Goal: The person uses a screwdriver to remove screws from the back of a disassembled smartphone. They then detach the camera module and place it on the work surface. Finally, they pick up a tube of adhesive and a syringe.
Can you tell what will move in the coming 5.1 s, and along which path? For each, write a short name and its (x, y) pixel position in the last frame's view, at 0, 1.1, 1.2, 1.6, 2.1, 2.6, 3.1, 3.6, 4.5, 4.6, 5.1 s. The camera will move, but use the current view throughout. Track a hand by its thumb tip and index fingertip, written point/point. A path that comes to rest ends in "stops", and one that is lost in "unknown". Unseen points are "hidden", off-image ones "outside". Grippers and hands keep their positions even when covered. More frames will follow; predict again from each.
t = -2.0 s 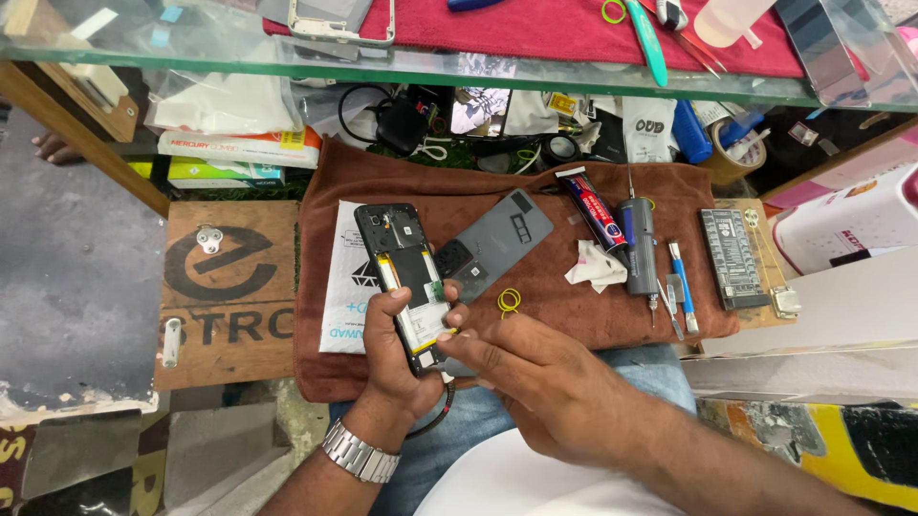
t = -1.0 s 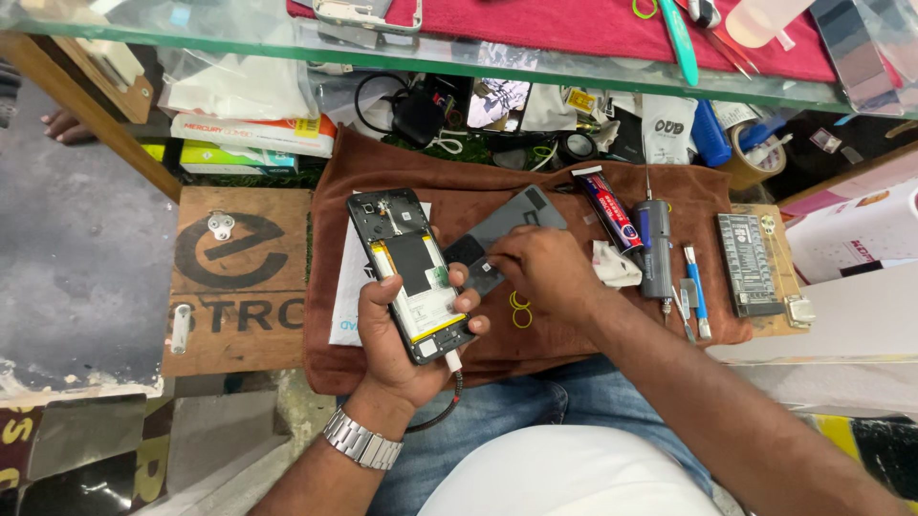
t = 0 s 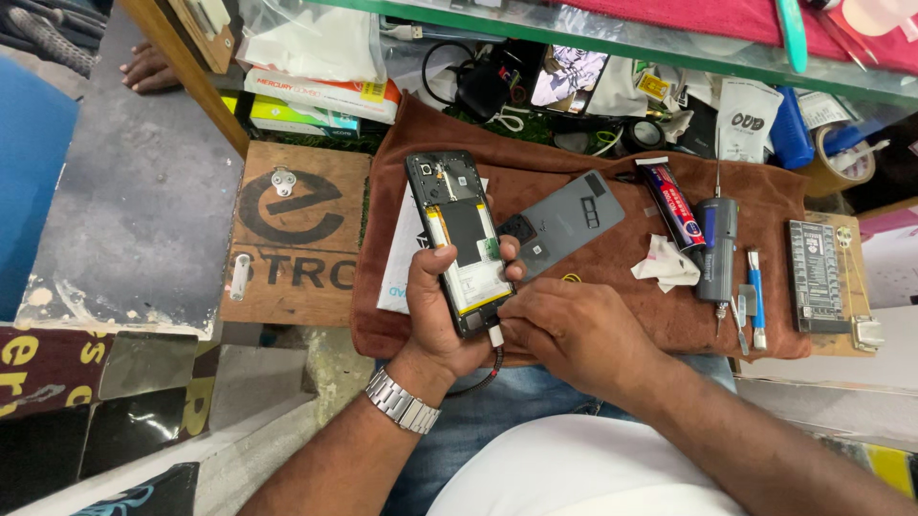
opened black smartphone with charging cable: (459, 242) (459, 244) (460, 244) (460, 246) (471, 237) (461, 235) (459, 237) (465, 239) (476, 244) (475, 245) (503, 258)
small gray precision screwdriver: hidden hidden hidden hidden (639, 260) (608, 277) (545, 317) (531, 319) (552, 315) (541, 319) hidden
left hand: (446, 247)/(489, 211) (440, 245)/(491, 211) (439, 245)/(489, 209) (431, 242)/(487, 207) (434, 232)/(502, 215) (430, 233)/(492, 208) (436, 237)/(494, 215) (449, 241)/(496, 216) (467, 244)/(504, 241) (465, 246)/(506, 232) (506, 275)/(535, 244)
right hand: (515, 332)/(505, 318) (512, 331)/(508, 318) (515, 336)/(507, 320) (582, 298)/(567, 269) (619, 255)/(640, 236) (583, 296)/(639, 241) (529, 329)/(569, 302) (551, 333)/(551, 305) (582, 338)/(572, 273) (572, 334)/(525, 285) (572, 222)/(566, 207)

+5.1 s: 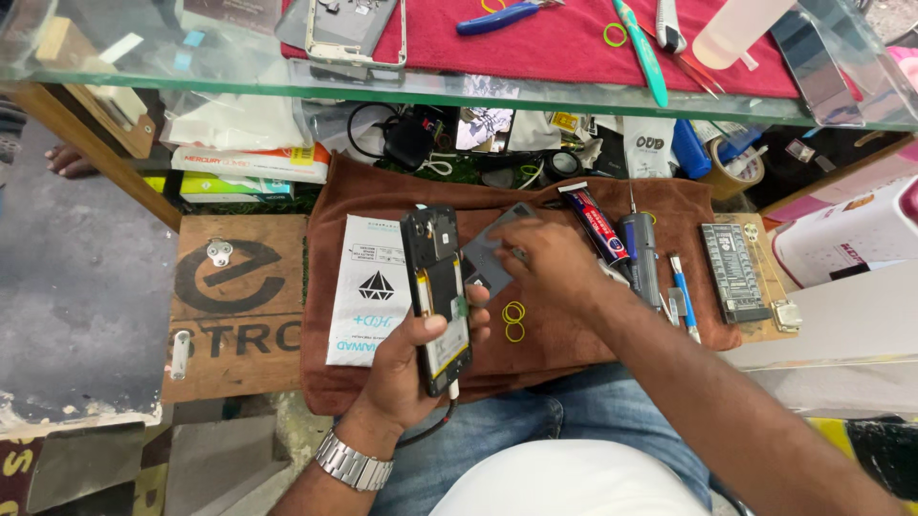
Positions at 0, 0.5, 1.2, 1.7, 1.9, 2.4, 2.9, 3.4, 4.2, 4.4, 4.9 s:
opened black smartphone with charging cable: (438, 298) (434, 313) (454, 318) (464, 323) (457, 328) (425, 368) stops
small gray precision screwdriver: hidden hidden (533, 257) (544, 287) (538, 275) (566, 260) (492, 285) (485, 289) (479, 287) (477, 290) (485, 277)
left hand: (439, 315)/(467, 279) (375, 278)/(469, 267) (404, 286)/(482, 284) (423, 297)/(493, 311) (409, 288)/(483, 279) (383, 312)/(438, 268) (381, 307)/(444, 260) (387, 309)/(446, 263) (402, 324)/(461, 267) stops
right hand: (504, 250)/(496, 236) (488, 260)/(489, 243) (493, 257)/(490, 246) (496, 252)/(499, 241) (510, 250)/(521, 218) (564, 261)/(584, 245) (504, 295)/(515, 275) (495, 304)/(496, 280) (497, 301)/(482, 245) (494, 303)/(477, 264) (505, 265)/(506, 226)

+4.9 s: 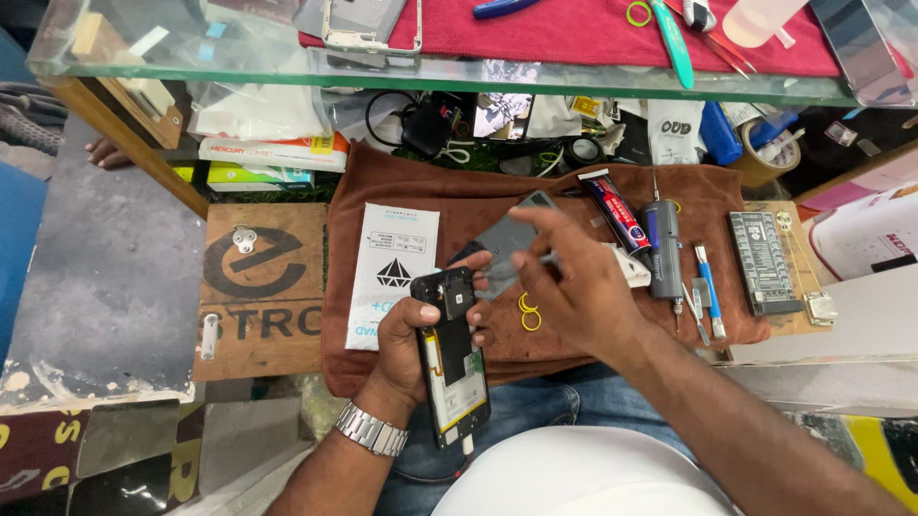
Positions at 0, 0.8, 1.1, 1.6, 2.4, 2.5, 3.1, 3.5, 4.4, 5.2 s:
small gray precision screwdriver: (509, 268) (515, 251) (517, 245) (522, 264) (530, 291) (533, 281) (499, 266) (494, 268) (483, 274) (491, 279)
left hand: (426, 317)/(484, 260) (394, 272)/(471, 256) (412, 262)/(472, 253) (420, 264)/(473, 251) (434, 273)/(481, 261) (417, 265)/(462, 267) (415, 265)/(452, 273) (414, 266)/(453, 274) (439, 328)/(474, 254) (442, 335)/(479, 251)
right hand: (530, 257)/(532, 217) (509, 256)/(510, 242) (496, 256)/(494, 249) (481, 288)/(466, 275) (493, 273)/(478, 265) (521, 231)/(513, 239) (495, 273)/(526, 256) (490, 276)/(518, 261) (497, 271)/(476, 233) (506, 294)/(481, 240)

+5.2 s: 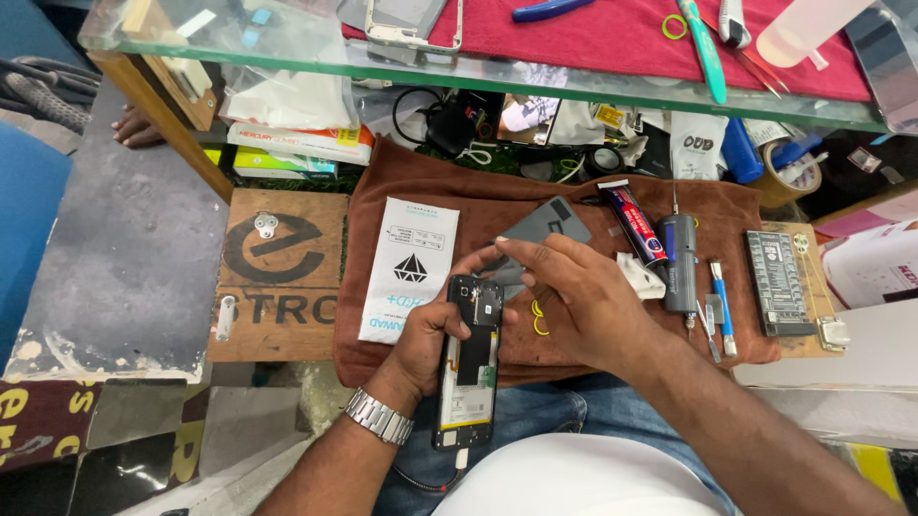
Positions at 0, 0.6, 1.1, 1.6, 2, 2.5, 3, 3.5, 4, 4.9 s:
opened black smartphone with charging cable: (469, 363) (463, 351) (468, 353) (465, 354) (467, 355) (471, 368) (470, 367) (470, 364) (453, 363) (443, 370)
small gray precision screwdriver: (512, 277) (534, 260) (549, 249) (543, 260) (538, 269) (532, 281) (527, 283) (537, 286) (548, 282) (508, 299)
left hand: (458, 330)/(497, 250) (440, 319)/(471, 230) (444, 319)/(479, 233) (442, 318)/(479, 236) (448, 315)/(480, 233) (464, 333)/(489, 253) (461, 330)/(488, 246) (458, 325)/(493, 247) (420, 270)/(477, 253) (424, 275)/(441, 251)
right hand: (526, 292)/(505, 238) (538, 266)/(534, 257) (520, 251)/(516, 246) (497, 293)/(486, 280) (506, 303)/(484, 284) (496, 303)/(501, 294) (492, 308)/(497, 295) (499, 299)/(502, 286) (556, 282)/(590, 262) (515, 308)/(541, 294)

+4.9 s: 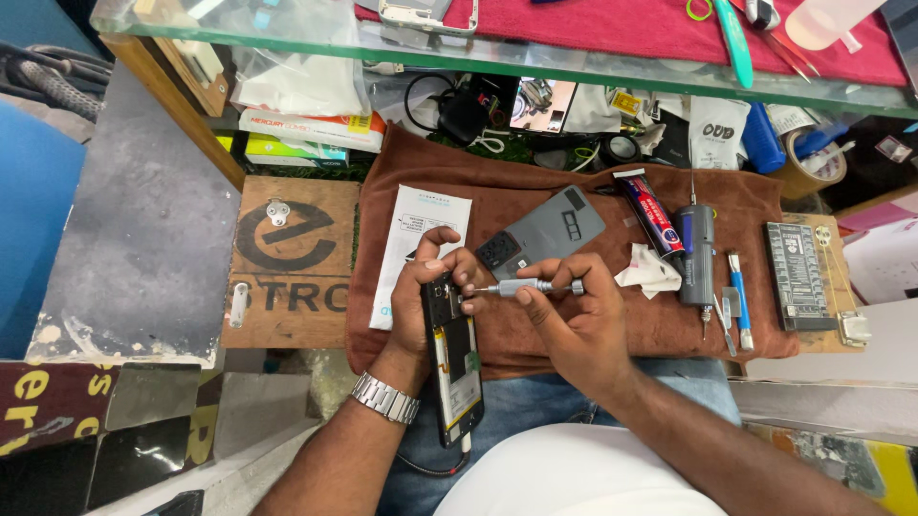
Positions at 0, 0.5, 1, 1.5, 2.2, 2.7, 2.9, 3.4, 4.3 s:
opened black smartphone with charging cable: (453, 358) (455, 362) (454, 368) (457, 370) (453, 367) (451, 372) (460, 368) (487, 371) (483, 377)
small gray precision screwdriver: (521, 288) (515, 289) (507, 294) (512, 295) (603, 265) (590, 266) (584, 266) (570, 267) hidden
left hand: (436, 262)/(453, 238) (439, 266)/(458, 243) (437, 268)/(460, 247) (443, 267)/(470, 245) (439, 263)/(473, 237) (441, 264)/(481, 242) (462, 262)/(503, 243) (492, 275)/(546, 298) (497, 282)/(537, 333)
right hand: (527, 296)/(554, 283) (515, 302)/(532, 293) (526, 299)/(515, 256) (529, 304)/(516, 253) (578, 234)/(576, 211) (529, 253)/(539, 246) (537, 244)/(548, 234) (545, 275)/(542, 268) (523, 308)/(518, 301)

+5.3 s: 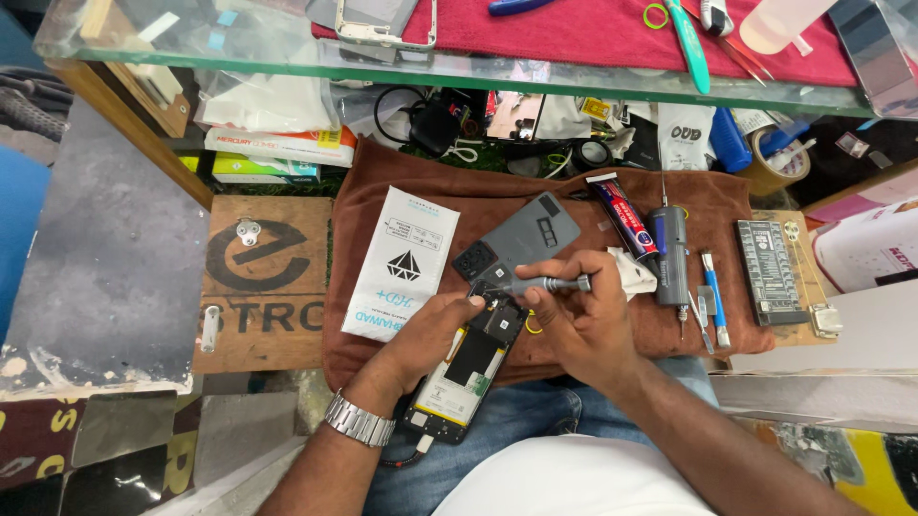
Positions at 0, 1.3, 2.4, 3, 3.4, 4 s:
small gray precision screwdriver: (536, 285) (497, 293) (578, 250) (535, 257) (531, 268) (525, 282)
left hand: (478, 299)/(497, 322) (472, 300)/(496, 309) (461, 285)/(487, 308) (471, 312)/(492, 303) (481, 316)/(498, 314) (483, 322)/(499, 315)
right hand: (533, 297)/(561, 271) (506, 311)/(494, 261) (558, 222)/(557, 193) (508, 259)/(506, 255) (500, 299)/(488, 290) (491, 301)/(490, 293)

